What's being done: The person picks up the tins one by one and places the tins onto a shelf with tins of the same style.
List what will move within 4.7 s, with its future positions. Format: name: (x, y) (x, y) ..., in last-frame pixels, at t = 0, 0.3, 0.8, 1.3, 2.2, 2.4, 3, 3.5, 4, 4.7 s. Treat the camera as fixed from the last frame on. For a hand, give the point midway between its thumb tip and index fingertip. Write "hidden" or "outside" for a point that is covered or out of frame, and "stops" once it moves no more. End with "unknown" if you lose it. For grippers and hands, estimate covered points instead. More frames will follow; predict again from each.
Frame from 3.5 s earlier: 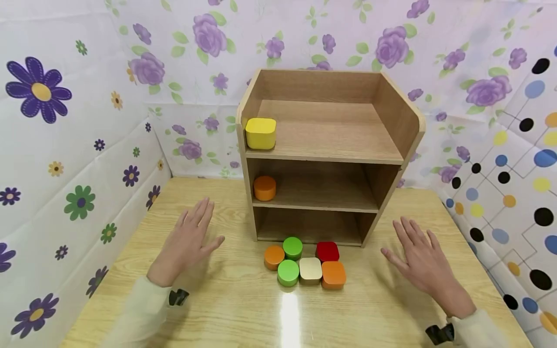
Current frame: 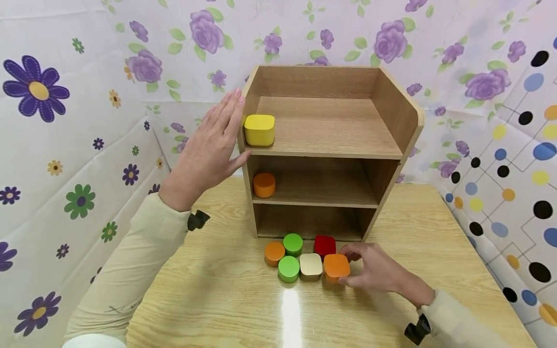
orange square tin: (337, 268) (337, 262) (334, 243) (327, 206) (306, 131) (303, 128) (298, 132) stops
right hand: (333, 266) (334, 261) (333, 242) (327, 205) (308, 132) (305, 128) (299, 131) (302, 127) (323, 133) (342, 198)

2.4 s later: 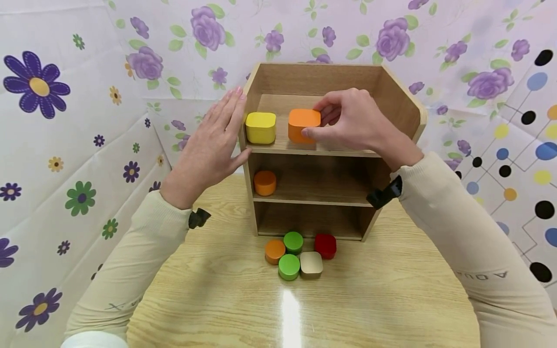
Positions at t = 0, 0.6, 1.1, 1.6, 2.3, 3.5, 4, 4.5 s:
right hand: (306, 126) (301, 130) (304, 126) (325, 132) (343, 197) (327, 243) stops

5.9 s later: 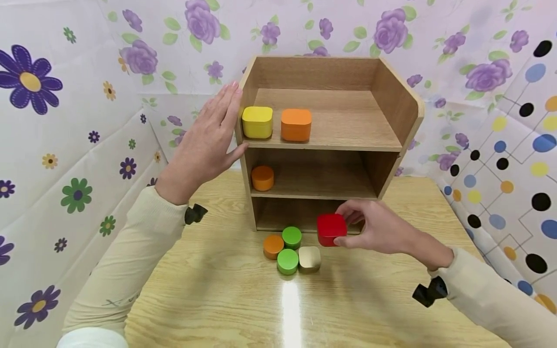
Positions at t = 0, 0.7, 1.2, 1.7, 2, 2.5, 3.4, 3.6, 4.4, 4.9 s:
red square tin: (332, 229) (340, 185) (342, 145) (338, 124) stops
right hand: (332, 229) (341, 187) (343, 145) (340, 125) (339, 125) (337, 126) (349, 116) (356, 119) (359, 169) (337, 213)

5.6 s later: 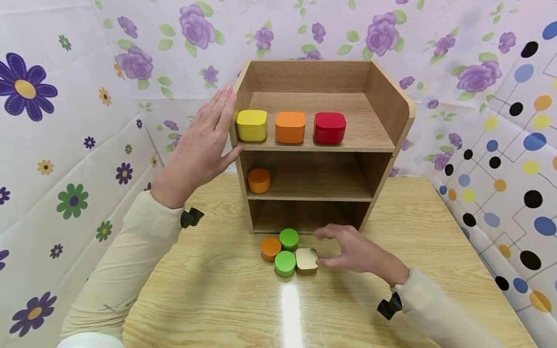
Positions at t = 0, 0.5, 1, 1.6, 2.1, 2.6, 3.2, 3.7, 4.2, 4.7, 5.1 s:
gold square tin: (306, 261) (306, 261) (307, 261) (308, 260) (315, 261) (326, 257) (345, 225) (360, 194) (372, 151) (375, 125) (372, 124)
right hand: (312, 246) (303, 256) (298, 259) (299, 259) (307, 260) (318, 254) (337, 225) (351, 194) (363, 154) (367, 125) (363, 123)

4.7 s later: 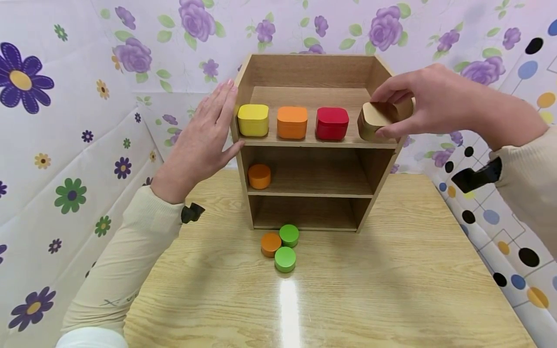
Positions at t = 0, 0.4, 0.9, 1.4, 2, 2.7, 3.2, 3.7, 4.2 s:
right hand: (370, 121) (367, 120) (364, 120) (362, 122) (362, 121) (360, 133) (332, 176) (311, 218) (297, 228)

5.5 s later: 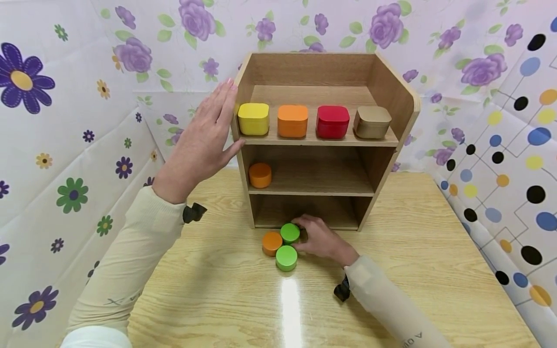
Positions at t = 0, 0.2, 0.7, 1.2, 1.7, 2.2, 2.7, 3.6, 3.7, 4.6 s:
green round tin: (290, 234) (290, 234) (291, 235) (297, 238) (300, 240) (298, 223) (293, 198) (292, 176) (292, 175) (286, 176)
right hand: (288, 233) (287, 233) (288, 235) (294, 237) (297, 239) (295, 224) (292, 198) (290, 176) (289, 175) (284, 176)

